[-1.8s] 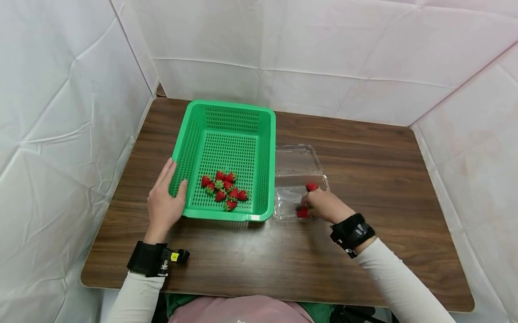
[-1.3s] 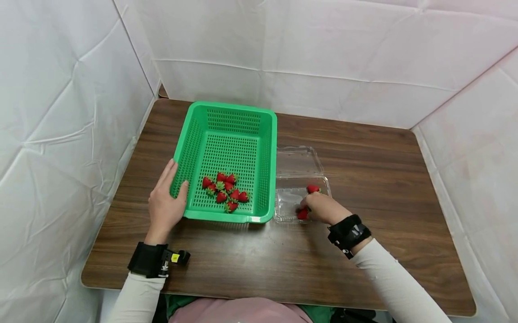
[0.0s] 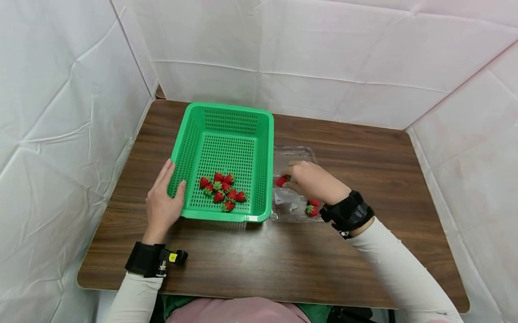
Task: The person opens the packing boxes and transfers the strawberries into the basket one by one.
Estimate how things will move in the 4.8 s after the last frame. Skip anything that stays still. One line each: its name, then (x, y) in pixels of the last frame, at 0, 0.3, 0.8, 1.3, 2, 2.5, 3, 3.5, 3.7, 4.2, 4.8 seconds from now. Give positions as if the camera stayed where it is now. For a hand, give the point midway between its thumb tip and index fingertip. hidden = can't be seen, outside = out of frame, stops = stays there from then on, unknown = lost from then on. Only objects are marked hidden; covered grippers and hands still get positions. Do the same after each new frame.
red strawberry: (282, 180) (273, 174) (252, 172) (241, 176) hidden hidden hidden (239, 185) stops
right hand: (284, 183) (275, 178) (259, 177) (248, 178) (241, 181) (239, 183) (243, 183) (244, 180) (244, 174) (277, 166) (308, 191)

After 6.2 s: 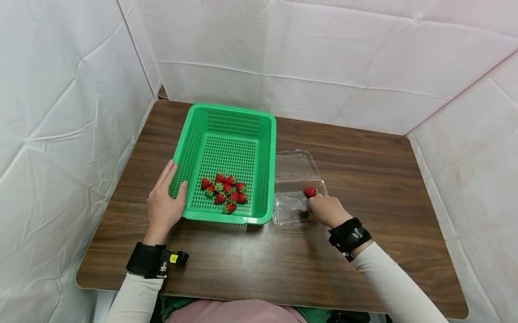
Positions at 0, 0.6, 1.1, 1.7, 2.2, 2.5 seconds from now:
red strawberry: (312, 215) (304, 203) (298, 186) (278, 170) (259, 160) (246, 160)
right hand: (312, 214) (303, 206) (292, 191) (276, 176) (257, 167) (246, 164)

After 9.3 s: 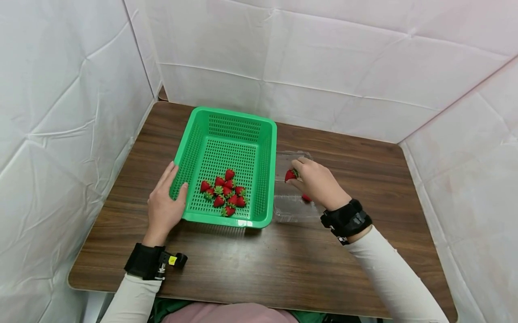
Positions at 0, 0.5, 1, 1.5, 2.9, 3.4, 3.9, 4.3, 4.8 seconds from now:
red strawberry: (291, 176) (274, 168) (257, 167) (246, 172) hidden (240, 181) stops
right hand: (292, 180) (274, 172) (257, 172) (249, 176) (240, 176) (242, 173) (262, 164) (298, 173) (309, 186)

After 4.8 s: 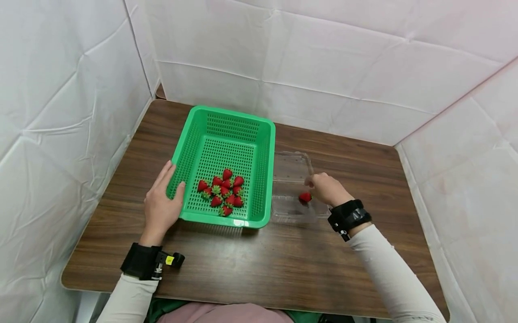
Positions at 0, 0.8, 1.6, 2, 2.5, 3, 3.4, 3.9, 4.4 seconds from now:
red strawberry: (305, 196) (305, 198) (302, 185) (288, 171) (260, 162) (243, 164) (238, 172) (233, 174) (233, 174)
right hand: (307, 187) (310, 195) (303, 189) (287, 176) (259, 167) (245, 164) (242, 162) (238, 170) (236, 161)

